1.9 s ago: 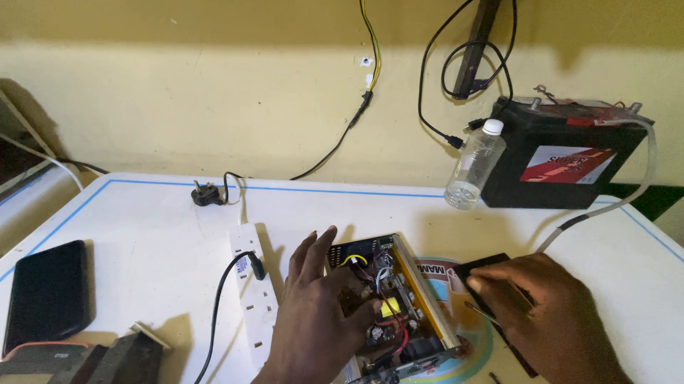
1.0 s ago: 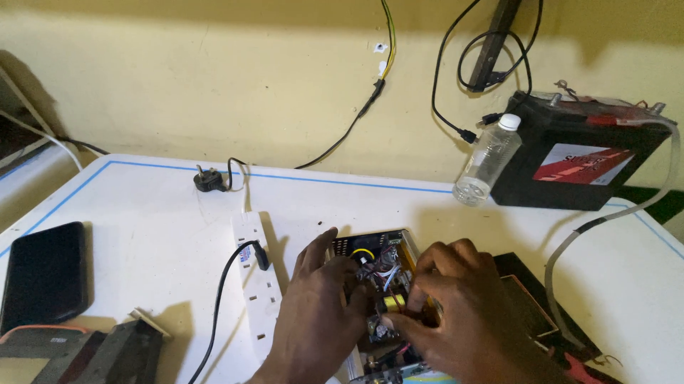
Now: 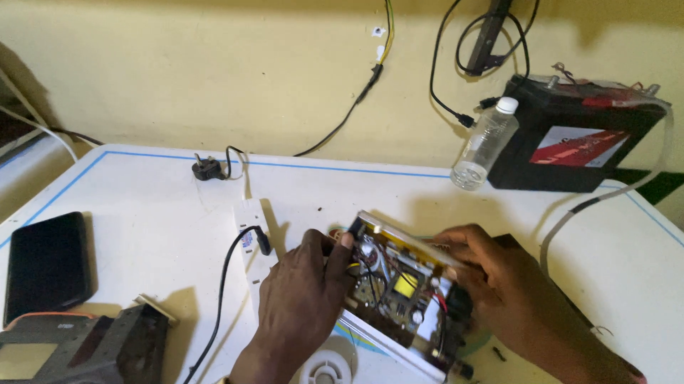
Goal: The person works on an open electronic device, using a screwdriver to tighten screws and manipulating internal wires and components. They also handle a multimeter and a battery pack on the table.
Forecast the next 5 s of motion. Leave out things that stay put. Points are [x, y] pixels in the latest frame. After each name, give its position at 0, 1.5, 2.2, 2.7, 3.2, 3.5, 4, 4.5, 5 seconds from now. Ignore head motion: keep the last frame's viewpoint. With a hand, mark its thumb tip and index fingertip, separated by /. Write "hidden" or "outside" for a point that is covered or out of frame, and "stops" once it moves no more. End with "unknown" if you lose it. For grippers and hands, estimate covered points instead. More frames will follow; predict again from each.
open metal power inverter: [404, 297] [409, 281] [408, 279] [408, 275] [410, 275] [412, 278] [407, 278] stops
left hand: [347, 241]/[334, 255] [341, 232]/[349, 236] [341, 228]/[354, 243] [341, 225]/[352, 242] stops
right hand: [450, 268]/[434, 247] [391, 354]/[396, 322] [398, 337]/[398, 313] [411, 337]/[417, 301] [410, 331]/[410, 315] [385, 309]/[367, 298] [373, 296]/[375, 278] [363, 291]/[379, 285] [355, 313]/[360, 293]

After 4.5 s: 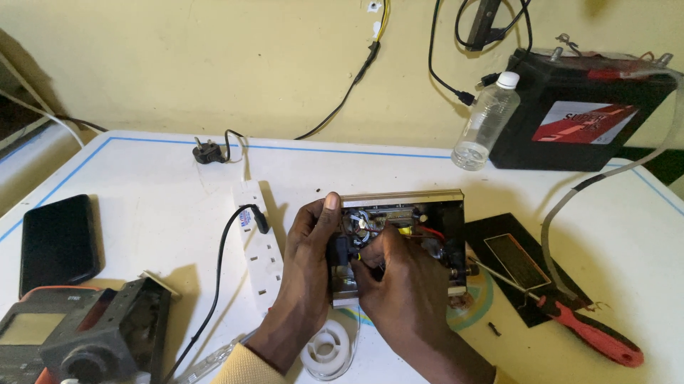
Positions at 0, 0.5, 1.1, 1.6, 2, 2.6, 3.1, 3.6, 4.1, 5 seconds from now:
open metal power inverter: [398, 249] [397, 247] [393, 247] [396, 247] [401, 246] [410, 255] [416, 259] [419, 258] [413, 248] [416, 253]
left hand: [332, 196]/[340, 216] [331, 197]/[342, 213] [323, 198]/[337, 207] [325, 199]/[336, 207] [330, 198]/[341, 208] [338, 205]/[351, 196] [342, 211]/[356, 196] [359, 279]/[352, 196] [337, 222]/[359, 190] [341, 224]/[361, 192]
right hand: [357, 265]/[373, 258] [347, 283]/[353, 265] [379, 249]/[366, 231] [362, 234]/[371, 241] [379, 245]/[380, 230] [403, 243]/[389, 236] [406, 243]/[396, 238] [409, 247]/[394, 234] [424, 231]/[423, 218] [431, 232]/[432, 216]

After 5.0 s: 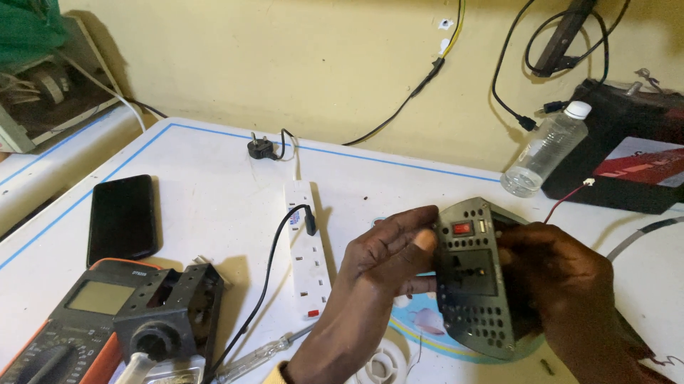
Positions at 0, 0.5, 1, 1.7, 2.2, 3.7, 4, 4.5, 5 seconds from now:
open metal power inverter: [492, 277] [487, 284] [482, 279] [488, 281] [489, 283] [487, 285] [482, 292] [487, 294] [503, 301]
left hand: [437, 240]/[444, 208] [438, 286]/[414, 214] [430, 272]/[421, 244] [440, 274]/[429, 239] [440, 277]/[426, 240] [405, 251]/[411, 239] [407, 249]/[406, 243] [414, 264]/[423, 242] [446, 276]/[445, 244]
right hand: [499, 258]/[500, 241] [474, 262]/[468, 259] [467, 266]/[453, 247] [456, 260]/[454, 259] [465, 257]/[466, 266] [447, 255]/[447, 253] [448, 260]/[451, 254] [484, 263]/[488, 252] unknown

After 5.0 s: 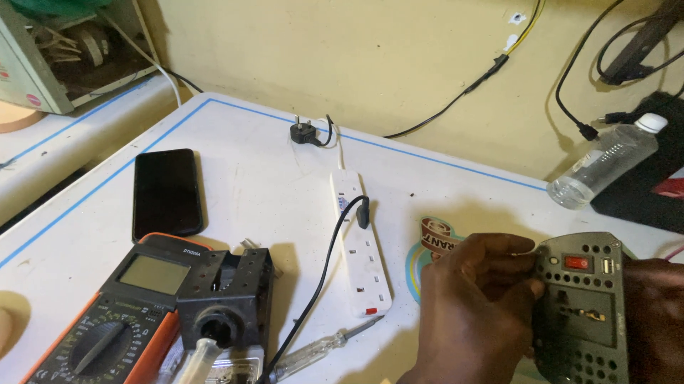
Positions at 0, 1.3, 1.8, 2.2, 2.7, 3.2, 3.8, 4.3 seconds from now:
open metal power inverter: [609, 318] [595, 320] [584, 319] [561, 310] [559, 315] [555, 317] [563, 315] [553, 308]
left hand: [535, 285]/[534, 251] [520, 284]/[545, 269] [499, 273]/[500, 270] [479, 268]/[479, 269] [472, 271]/[472, 273] stops

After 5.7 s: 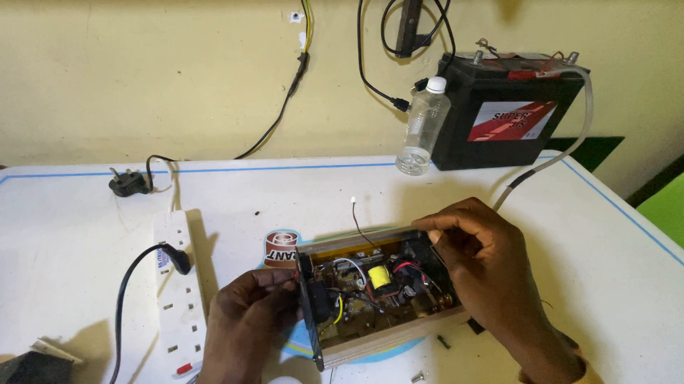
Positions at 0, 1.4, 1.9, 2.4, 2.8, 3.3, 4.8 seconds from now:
open metal power inverter: [381, 295] [375, 308] [367, 300] [362, 303] [366, 301] [363, 303] [368, 309]
left hand: [293, 284]/[298, 279] [309, 321]/[293, 242] [299, 281]/[293, 244] [301, 265]/[318, 262] [302, 263]/[320, 261] [301, 266]/[318, 262] [299, 279]/[295, 243]
right hand: [435, 235]/[413, 229] [350, 285]/[367, 275] [380, 265]/[377, 256] [355, 282]/[357, 247] [333, 264]/[337, 243] [333, 253]/[339, 242] [446, 223]/[420, 205]

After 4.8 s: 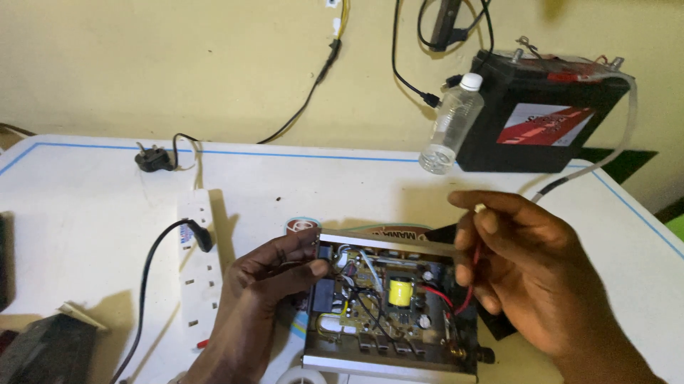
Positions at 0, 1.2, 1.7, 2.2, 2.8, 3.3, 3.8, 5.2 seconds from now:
open metal power inverter: [391, 304] [382, 300] [373, 302] [381, 301] [375, 301] stops
left hand: [324, 268]/[320, 231] [314, 266]/[310, 227] [324, 266]/[316, 225] [328, 265]/[316, 228] [328, 268]/[321, 233] [323, 271]/[321, 238] [331, 275]/[330, 246] [327, 275]/[318, 239]
right hand: [484, 223]/[455, 203] [438, 280]/[431, 271] [448, 271]/[452, 254] [423, 283]/[430, 279] [393, 287]/[395, 288] [388, 298]/[379, 284] [389, 290]/[386, 290] [410, 319]/[388, 278]

